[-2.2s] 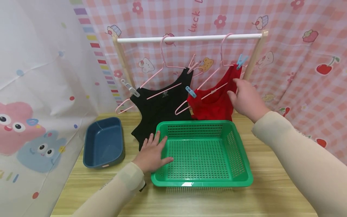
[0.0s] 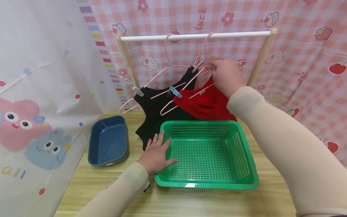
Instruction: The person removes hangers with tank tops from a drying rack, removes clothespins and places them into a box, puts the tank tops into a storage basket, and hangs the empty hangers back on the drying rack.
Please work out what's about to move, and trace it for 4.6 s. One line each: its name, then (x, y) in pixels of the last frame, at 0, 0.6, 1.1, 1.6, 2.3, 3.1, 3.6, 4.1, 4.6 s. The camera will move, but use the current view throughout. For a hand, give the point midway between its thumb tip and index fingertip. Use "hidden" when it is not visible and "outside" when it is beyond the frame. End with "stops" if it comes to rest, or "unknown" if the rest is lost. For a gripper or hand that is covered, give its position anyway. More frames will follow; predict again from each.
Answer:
red tank top: (210, 105) (211, 104) (212, 103) (211, 104) (206, 103) (204, 102) (203, 103) (200, 103) (199, 106)
pink hanger with blue clothespins: (205, 78) (204, 77) (205, 77) (203, 78) (196, 77) (195, 76) (195, 80) (197, 79) (205, 79)
right hand: (207, 67) (227, 62) (230, 70) (229, 72) (226, 72) (228, 72) (227, 73) (227, 77) (240, 87)

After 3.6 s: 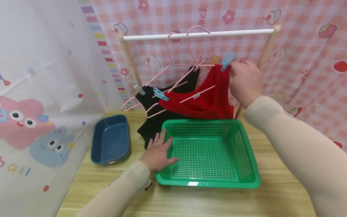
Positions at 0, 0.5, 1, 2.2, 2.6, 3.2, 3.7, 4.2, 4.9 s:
red tank top: (204, 102) (201, 102) (200, 105) (213, 129) (215, 129) (215, 131) (214, 132) stops
pink hanger with blue clothespins: (196, 79) (198, 78) (205, 78) (224, 124) (228, 126) (227, 128) (227, 130) (227, 132) (227, 133)
right hand: (228, 72) (229, 76) (241, 86) (255, 134) (256, 137) (255, 138) (254, 140) stops

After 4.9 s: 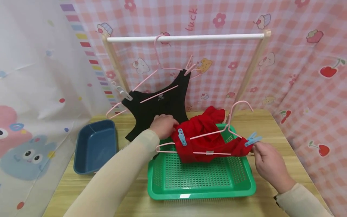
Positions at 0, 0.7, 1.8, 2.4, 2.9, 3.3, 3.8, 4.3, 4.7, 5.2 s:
red tank top: (205, 138) (205, 138) (204, 138) (205, 138) (204, 138) (203, 142) (201, 147) stops
left hand: (176, 126) (178, 120) (182, 127) (184, 127) (184, 120) (182, 122) (182, 128) (187, 130) (186, 128) (187, 122)

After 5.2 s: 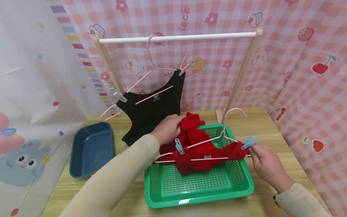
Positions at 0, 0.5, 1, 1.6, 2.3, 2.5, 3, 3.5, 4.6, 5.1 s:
left hand: (183, 122) (181, 122) (179, 136) (183, 134) (182, 133) (182, 132) (181, 128) (181, 130) (179, 134) (180, 131)

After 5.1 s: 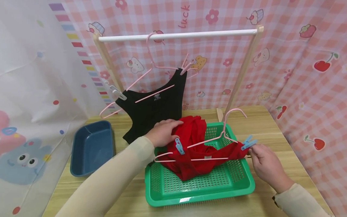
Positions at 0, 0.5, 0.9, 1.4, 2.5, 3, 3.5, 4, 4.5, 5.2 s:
left hand: (180, 129) (179, 129) (182, 127) (183, 130) (180, 136) (182, 137) (180, 138) (179, 138) (179, 143) (174, 149)

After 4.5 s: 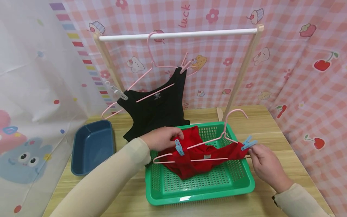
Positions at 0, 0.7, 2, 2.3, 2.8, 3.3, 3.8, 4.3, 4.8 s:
red tank top: (195, 154) (195, 155) (193, 154) (192, 154) (191, 154) stops
pink hanger with blue clothespins: (216, 144) (217, 145) (211, 142) (208, 141) (204, 142) (201, 143) (199, 144) (197, 144) (197, 145)
left hand: (179, 142) (174, 148) (172, 136) (171, 139) (170, 143) (166, 145) stops
right hand: (243, 149) (243, 150) (238, 149) (236, 149) (231, 150) (227, 151) (226, 150) stops

